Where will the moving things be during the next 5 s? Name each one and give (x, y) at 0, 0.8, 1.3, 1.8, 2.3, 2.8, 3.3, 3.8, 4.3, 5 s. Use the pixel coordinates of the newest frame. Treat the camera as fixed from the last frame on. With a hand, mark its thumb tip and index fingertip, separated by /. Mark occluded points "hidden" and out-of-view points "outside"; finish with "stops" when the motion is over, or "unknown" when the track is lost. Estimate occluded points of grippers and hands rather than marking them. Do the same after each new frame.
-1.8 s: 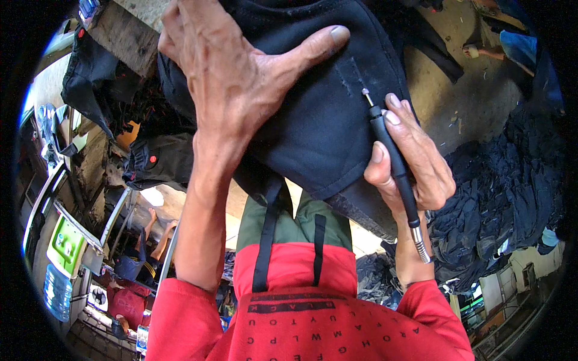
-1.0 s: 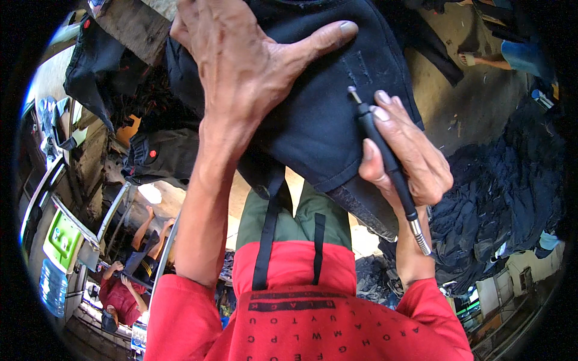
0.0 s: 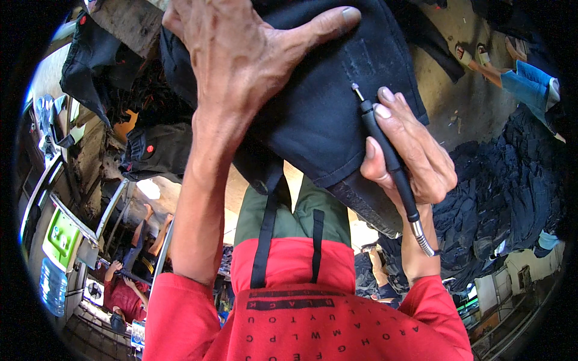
black rotary grinder handpiece: (391, 158) (394, 143) (399, 146) (402, 158) (398, 161) (380, 203) (339, 195) (342, 200) (350, 199) (353, 207)
black denim shorts: (304, 82) (305, 81) (312, 81) (313, 83) (311, 82) (308, 86) (287, 95) (293, 98) hidden hidden
right hand: (372, 130)/(380, 107) (370, 106)/(382, 80) (375, 110)/(388, 85) (382, 126)/(394, 101) (378, 131)/(388, 108) (360, 169)/(368, 147) (319, 163)/(320, 142) (326, 169)/(324, 151) (331, 169)/(333, 149) (337, 178)/(338, 160)

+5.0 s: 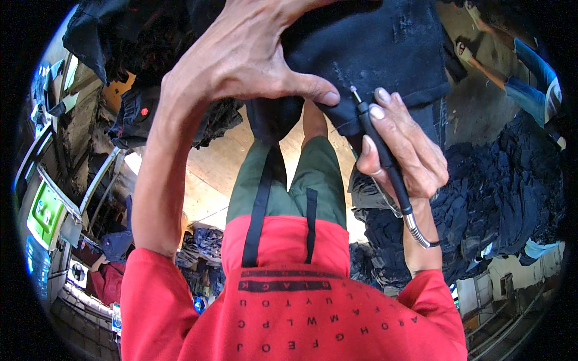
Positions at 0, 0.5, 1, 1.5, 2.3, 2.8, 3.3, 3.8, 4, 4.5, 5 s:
black rotary grinder handpiece: (385, 159) (438, 169) (385, 189) (374, 187) (385, 183) (401, 183) (392, 179) (401, 177) (403, 175) (409, 173) (413, 170)
black denim shorts: hidden (333, 25) (334, 52) (331, 55) (335, 58) (333, 55) (333, 51) (331, 53) (331, 52) stops
right hand: (368, 128)/(374, 106) (430, 136)/(442, 110) (373, 161)/(384, 143) (364, 160)/(370, 144) (373, 155)/(384, 138) (391, 153)/(404, 134) (381, 152)/(390, 136) (389, 147)/(403, 129) (392, 146)/(405, 129) (400, 143)/(414, 127) (408, 140)/(421, 124)

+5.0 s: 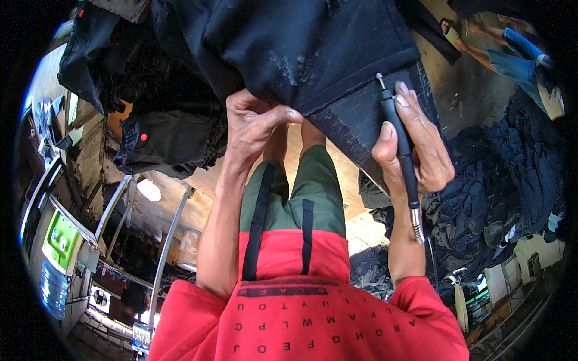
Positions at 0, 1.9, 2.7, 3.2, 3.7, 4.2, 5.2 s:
black rotary grinder handpiece: (403, 152) (413, 78) (505, 178) (399, 123) (417, 115) (350, 103) (354, 97)
black denim shorts: (289, 41) (279, 8) (467, 173) (347, 12) (324, 21) (311, 8) (316, 8)
left hand: (298, 117)/(292, 97) outside (433, 147)/(427, 138) outside (307, 63)/(264, 5) (275, 66)/outside (290, 62)/outside
right hand: (390, 118)/(400, 96) (390, 38)/(408, 31) (513, 154)/(520, 153) (368, 91)/(367, 72) (384, 74)/(397, 46) (319, 81)/(314, 45) (323, 72)/(319, 38)

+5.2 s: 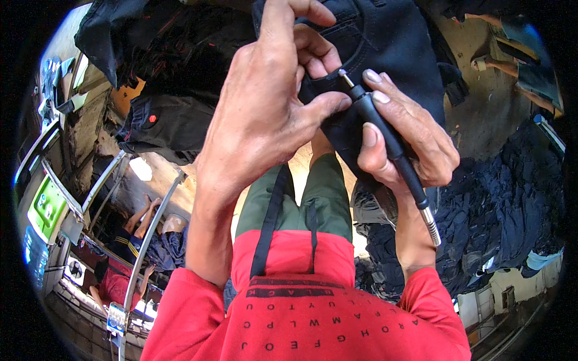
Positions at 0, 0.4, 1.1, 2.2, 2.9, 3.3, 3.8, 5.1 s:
black rotary grinder handpiece: (392, 146) (395, 140) (403, 133) (414, 127) (388, 150) (393, 145) (429, 143) (319, 161)
black denim shorts: (379, 59) (382, 52) (386, 51) (381, 52) (380, 59) (377, 61) (377, 78) (372, 17)
left hand: (341, 97)/(330, 17) (352, 98)/(324, 8) (350, 101)/(308, 11) (351, 103)/(301, 8) (331, 93)/(297, 9) (342, 96)/(298, 5) (335, 98)/(283, 5) (304, 30)/(287, 2)
right hand: (372, 118)/(378, 89) (375, 113)/(383, 85) (384, 105)/(393, 78) (385, 101)/(401, 74) (365, 121)/(373, 94) (368, 117)/(382, 91) (422, 122)/(437, 86) (320, 142)/(322, 136)

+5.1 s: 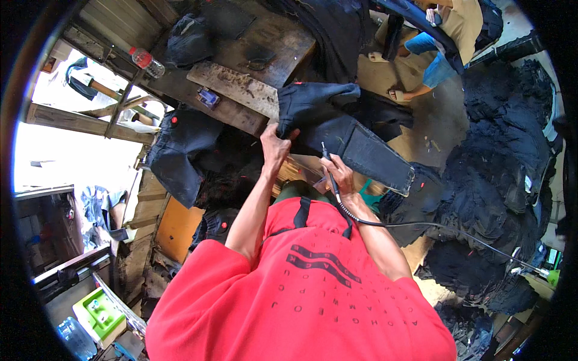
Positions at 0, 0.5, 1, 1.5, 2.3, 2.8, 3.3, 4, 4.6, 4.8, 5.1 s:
black rotary grinder handpiece: (331, 173) (370, 135) (374, 141) (382, 132) (322, 145) (323, 146) (327, 148) (328, 146) (330, 144) stops
black denim shorts: (316, 116) (321, 121) (316, 124) (316, 129) (306, 119) (307, 122) (307, 123) stops
left hand: (300, 132)/(288, 126) (304, 134)/(296, 123) (302, 123)/(280, 115) (294, 129)/(279, 121) (297, 122)/(279, 119) stops
right hand: (327, 168)/(324, 159) (345, 124)/(360, 114) (350, 124)/(359, 119) (357, 122)/(364, 114) (309, 143)/(305, 134) (311, 144)/(307, 135) (315, 146)/(311, 136) (316, 144)/(313, 135) (318, 141)/(314, 132) (319, 143)/(315, 133) (321, 144)/(318, 135)

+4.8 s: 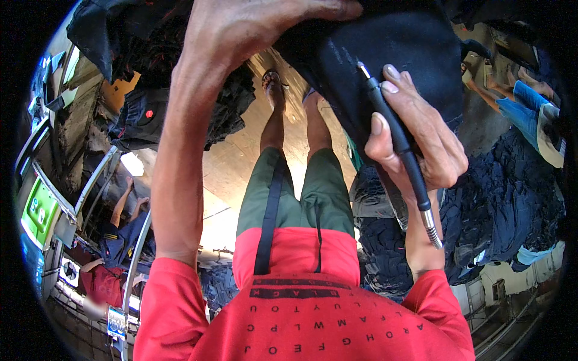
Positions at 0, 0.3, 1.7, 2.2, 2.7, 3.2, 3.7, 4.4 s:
black rotary grinder handpiece: (404, 146) (404, 152) (412, 147) (418, 155) (429, 159) (414, 147) (411, 157) (407, 165)
left hand: (359, 11)/outside (361, 12)/outside outside stops
right hand: (378, 104)/(390, 79) (379, 112)/(392, 90) (388, 114)/(391, 92) (396, 122)/(402, 102) (406, 124)/(414, 101) (393, 106)/(405, 81) (389, 119)/(402, 97) (385, 129)/(396, 107)

